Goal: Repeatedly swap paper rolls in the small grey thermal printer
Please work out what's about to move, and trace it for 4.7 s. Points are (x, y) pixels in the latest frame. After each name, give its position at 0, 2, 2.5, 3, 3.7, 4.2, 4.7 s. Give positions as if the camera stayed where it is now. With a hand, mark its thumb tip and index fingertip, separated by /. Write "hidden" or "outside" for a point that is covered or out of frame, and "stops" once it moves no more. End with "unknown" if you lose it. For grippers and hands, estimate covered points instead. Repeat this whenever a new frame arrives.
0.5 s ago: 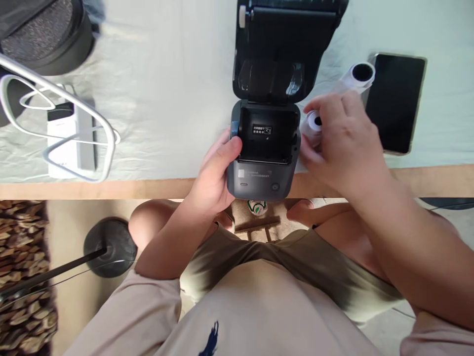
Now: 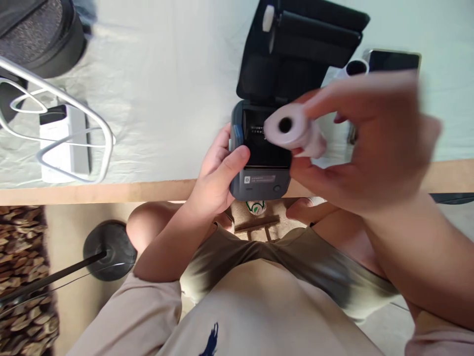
thin paper roll with wide black core: (352, 71) (352, 71) (352, 71) (352, 71) (352, 71) (352, 71) (305, 108)
thick paper roll with narrow core: hidden (262, 186) (270, 167) (277, 154) (326, 105) (306, 122) hidden

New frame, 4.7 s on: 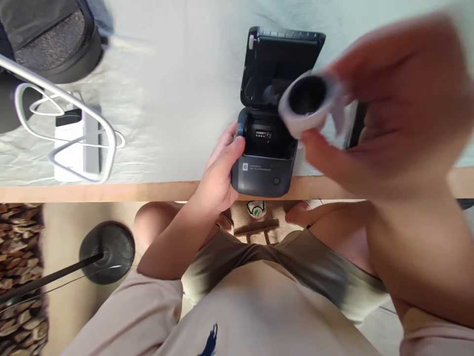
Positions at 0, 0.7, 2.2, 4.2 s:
small grey thermal printer: (265, 150) (264, 154) (253, 158) (264, 153)
thin paper roll with wide black core: (313, 113) (262, 148) (263, 186) hidden
left hand: (246, 124)/(255, 125) (260, 144)/(251, 124) (259, 151)/(249, 118) (232, 123)/(254, 130)

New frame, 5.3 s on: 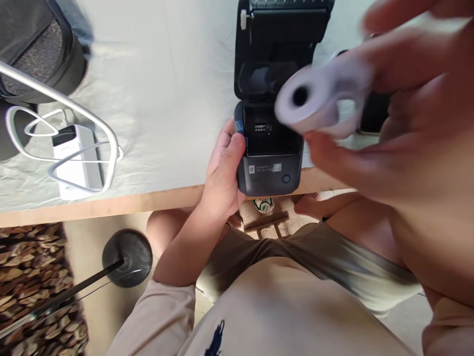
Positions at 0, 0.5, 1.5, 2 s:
thick paper roll with narrow core: (321, 97) (264, 120) (267, 139) (274, 152)
left hand: (237, 120)/(251, 118) (232, 118)/(256, 124) (252, 131)/(252, 126) (280, 155)/(255, 121)
right hand: (311, 104)/(304, 70) (268, 147)/(273, 153) (265, 130)/(262, 106) unknown

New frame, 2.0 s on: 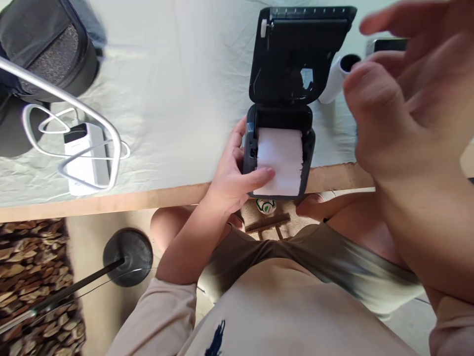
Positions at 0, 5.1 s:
small grey thermal printer: (278, 151) (269, 147)
thin paper roll with wide black core: (338, 78) (290, 117)
thick paper roll with narrow core: (280, 150) (327, 126)
left hand: (286, 153)/(261, 121) (249, 127)/(258, 121)

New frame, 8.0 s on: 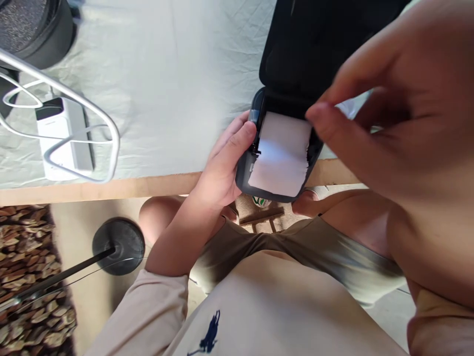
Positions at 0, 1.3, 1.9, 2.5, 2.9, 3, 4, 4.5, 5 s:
small grey thermal printer: (281, 146) (271, 135) (273, 136) (278, 134) (277, 145) (276, 146) (278, 145) (279, 144) (278, 138)
thin paper roll with wide black core: (284, 140) (453, 0) (389, 46) stops
thick paper roll with narrow core: (354, 105) (354, 105) (354, 105) (386, 78) (301, 119) (300, 119) (281, 161) (272, 180) (272, 169)
left hand: (251, 114)/(265, 117) (229, 105)/(257, 111) (240, 104)/(260, 112) (250, 98)/(262, 108) (261, 114)/(263, 112) (259, 113)/(262, 110) unknown
right hand: (317, 108)/(295, 110) (401, 21)/outside (351, 97)/(368, 42) (341, 120)/(365, 8) (304, 127)/(291, 93) (306, 124)/(291, 95) (336, 87)/(326, 14) (263, 158)/(269, 87) (292, 137)/(287, 78)

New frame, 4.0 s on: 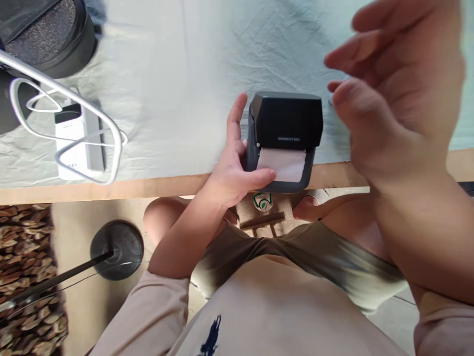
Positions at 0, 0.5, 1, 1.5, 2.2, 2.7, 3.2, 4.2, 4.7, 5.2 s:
small grey thermal printer: (282, 148) (283, 148) (281, 142) (282, 145) (281, 149) (269, 140) (274, 136) (270, 137) (273, 139) (276, 141)
thin paper roll with wide black core: (379, 64) (379, 64) (379, 64) (379, 64) (379, 64) (379, 64) (379, 64) (309, 83) (330, 51) (278, 108)
thick paper roll with narrow core: (283, 163) (274, 182) (275, 172) (285, 136) (297, 139) (368, 103) (323, 157) stops
right hand: (333, 98)/(324, 38) (269, 159)/(273, 96) (295, 141)/(290, 90) (323, 128)/(308, 79) (304, 145)/(294, 110) (327, 126)/(339, 102) (341, 100)/(377, 39) (300, 107)/(281, 78) (325, 87)/(313, 62) (307, 126)/(276, 112)

